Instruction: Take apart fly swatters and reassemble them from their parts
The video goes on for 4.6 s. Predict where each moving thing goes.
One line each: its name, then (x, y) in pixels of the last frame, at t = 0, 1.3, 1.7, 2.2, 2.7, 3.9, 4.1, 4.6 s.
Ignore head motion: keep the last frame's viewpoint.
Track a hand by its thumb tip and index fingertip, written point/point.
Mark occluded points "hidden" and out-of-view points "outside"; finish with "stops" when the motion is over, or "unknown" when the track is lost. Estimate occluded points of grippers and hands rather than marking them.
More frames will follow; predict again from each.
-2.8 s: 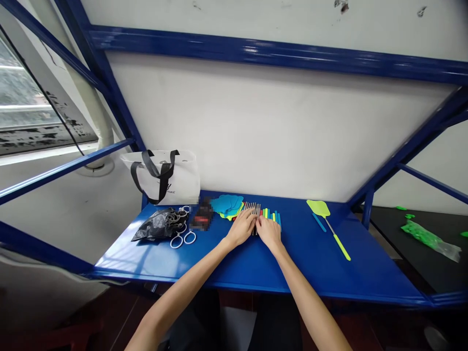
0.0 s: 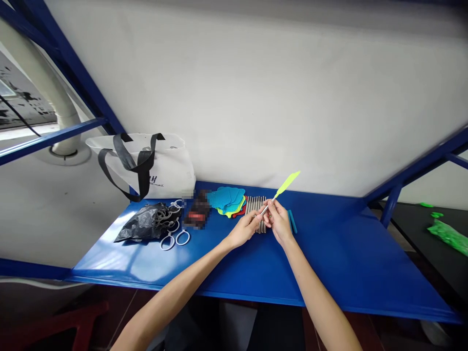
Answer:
yellow fly swatter head: (288, 181) (309, 189) (238, 194) (227, 189) stops
metal swatter rod: (265, 208) (223, 297) (224, 283) (222, 236) (242, 239) (246, 216) (246, 215) hidden
yellow swatter handle: hidden outside outside (239, 292) (252, 273) (303, 220) (297, 222) hidden
left hand: (263, 214)/(261, 221) (235, 267)/(230, 286) (236, 254)/(234, 267) (230, 220)/(234, 227) (241, 212)/(239, 222) (245, 213)/(246, 202) (246, 215)/(250, 209) (259, 236)/(255, 217)
right hand: (268, 201)/(264, 204) (308, 201)/(311, 200) (235, 202)/(247, 187) (241, 261)/(236, 272) (245, 271)/(242, 279) (297, 213)/(297, 215) (296, 207)/(295, 209) (279, 219)/(277, 207)

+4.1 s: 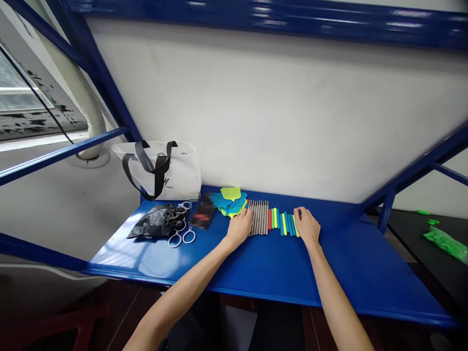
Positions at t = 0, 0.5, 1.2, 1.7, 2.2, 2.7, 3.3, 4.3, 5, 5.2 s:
yellow fly swatter head: (231, 193) (231, 193) (231, 193) (231, 193) (231, 193) (231, 192) (241, 192) (240, 191) (246, 194) (248, 197)
yellow swatter handle: (296, 225) hidden hidden hidden hidden (298, 201) stops
row of metal rods: (258, 217) (261, 217) (263, 216) (268, 205) (270, 202) (266, 204) stops
row of coloured handles: (282, 222) (282, 220) (282, 220) (285, 207) (287, 198) stops
stack of swatter heads: (229, 203) (229, 203) (229, 203) (229, 203) (229, 203) (230, 203) (233, 197) (235, 195) (234, 192) (240, 196)
left hand: (248, 218)/(252, 212) (261, 237)/(257, 220) (273, 238)/(275, 220) (278, 224)/(279, 210) (281, 221)/(280, 209) (250, 219)/(245, 200) (246, 208)/(245, 197) (237, 202)/(235, 198) (239, 203)/(242, 196) (239, 204)/(243, 199)
right hand: (296, 211)/(295, 213) (279, 222)/(278, 210) (274, 228)/(269, 215) (278, 214)/(273, 204) (282, 205)/(276, 197) (283, 203)/(281, 194) (241, 214)/(241, 210) (278, 204)/(275, 200) (278, 204)/(274, 201) (264, 208)/(262, 205)

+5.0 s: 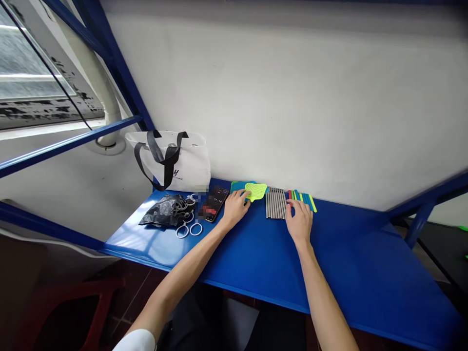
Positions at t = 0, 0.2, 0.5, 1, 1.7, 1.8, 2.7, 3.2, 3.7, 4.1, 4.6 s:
yellow fly swatter head: (256, 191) (257, 194) (261, 199) (264, 197) (250, 232) (251, 234) (256, 235) (250, 231) (239, 225) (241, 225) (247, 230)
blue fly swatter head: hidden hidden hidden hidden (236, 237) (236, 237) (236, 222) (238, 215) stops
metal swatter rod: hidden hidden hidden hidden hidden hidden (293, 246) (260, 254) (261, 261) stops
metal swatter rod: hidden hidden hidden hidden hidden hidden (296, 247) (264, 256) (265, 261) stops
left hand: (247, 200)/(251, 193) (248, 201)/(252, 195) (250, 204)/(256, 198) (258, 206)/(263, 200) (248, 223)/(252, 215) (250, 219)/(253, 213) (267, 235)/(271, 224) (258, 233)/(260, 228) (265, 241)/(266, 239) (265, 240)/(266, 238) (261, 230)/(265, 227)
right hand: (289, 205)/(285, 201) (274, 208)/(271, 204) (263, 199)/(266, 197) (264, 199)/(267, 197) (280, 209)/(279, 207) (283, 209)/(282, 208) (291, 250)/(290, 241) (263, 255)/(264, 245) (289, 206)/(291, 202) stops

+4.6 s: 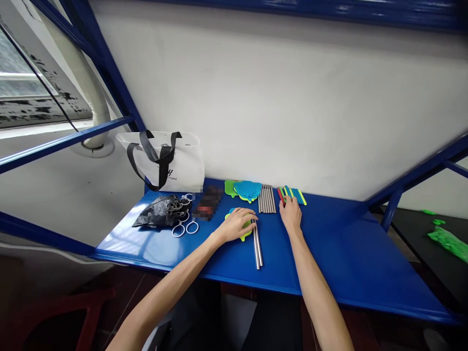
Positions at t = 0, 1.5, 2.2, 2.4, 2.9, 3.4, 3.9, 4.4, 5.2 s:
blue fly swatter head: (232, 212) hidden hidden hidden hidden hidden hidden (233, 236) (233, 236)
blue swatter handle: hidden hidden hidden hidden hidden (284, 201) (286, 225) (261, 232) (261, 232)
yellow swatter handle: hidden (288, 194) (288, 194) (289, 195) (285, 195) (288, 202) (291, 229) (286, 232) (276, 236)
left hand: (256, 224)/(260, 221) (247, 212)/(249, 212) (244, 212)/(245, 211) (245, 212)/(245, 212) (244, 209)/(244, 210) (244, 207)/(244, 209) (244, 208)/(244, 209) (242, 210)/(239, 208) (232, 204)/(241, 207)
right hand: (282, 201)/(284, 199) (288, 200)/(289, 199) (291, 201)/(291, 200) (288, 200)/(290, 199) (284, 199)/(288, 200) (285, 205)/(291, 205) (287, 229)/(291, 234) (273, 219)/(279, 222) (276, 206)/(269, 200)

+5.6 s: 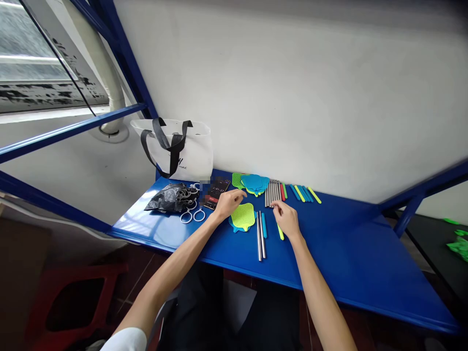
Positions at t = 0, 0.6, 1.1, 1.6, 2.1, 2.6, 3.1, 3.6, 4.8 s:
metal swatter rod: (262, 235) (262, 235) (262, 235) (263, 239) (270, 238) (274, 229) (279, 227) (283, 226) (283, 227)
blue swatter handle: (264, 225) (265, 226) (265, 229) (266, 227) (270, 228) (276, 230) stops
left hand: (241, 195)/(247, 198) (248, 202)/(245, 201) (252, 204)/(244, 205) (252, 203)/(244, 204) (250, 198)/(246, 203) (252, 199)/(247, 204) (253, 210)/(242, 204) (250, 209)/(240, 205) (248, 221)/(245, 199)
right hand: (276, 206)/(269, 206) (269, 216)/(264, 219) (264, 216)/(263, 219) (262, 219)/(263, 218) (263, 219)/(267, 224) (272, 204)/(274, 212) (273, 202)/(273, 208) (276, 200)/(275, 207) (276, 199)/(276, 206)

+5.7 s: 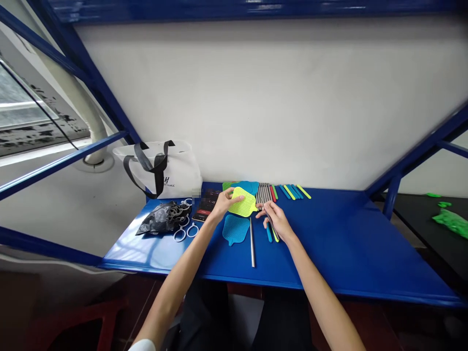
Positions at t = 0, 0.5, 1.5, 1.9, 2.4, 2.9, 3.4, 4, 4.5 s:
yellow fly swatter head: (242, 202) (250, 200) (235, 194) stops
metal swatter rod: (271, 221) (272, 223) (261, 212) (261, 212) (259, 216) (261, 222) (256, 217) stops
left hand: (245, 198)/(242, 192) (246, 198)/(250, 198) (236, 193)/(241, 195) (240, 195)/(243, 199) (244, 199)/(241, 204) (243, 200)/(242, 206) (243, 199)/(242, 204) (243, 197)/(244, 201) (245, 201)/(245, 204)
right hand: (264, 204)/(263, 211) (264, 203)/(265, 205) (256, 211)/(254, 210) (257, 211)/(254, 210) (253, 213)/(250, 216) (251, 214)/(249, 221) (251, 213)/(248, 217) stops

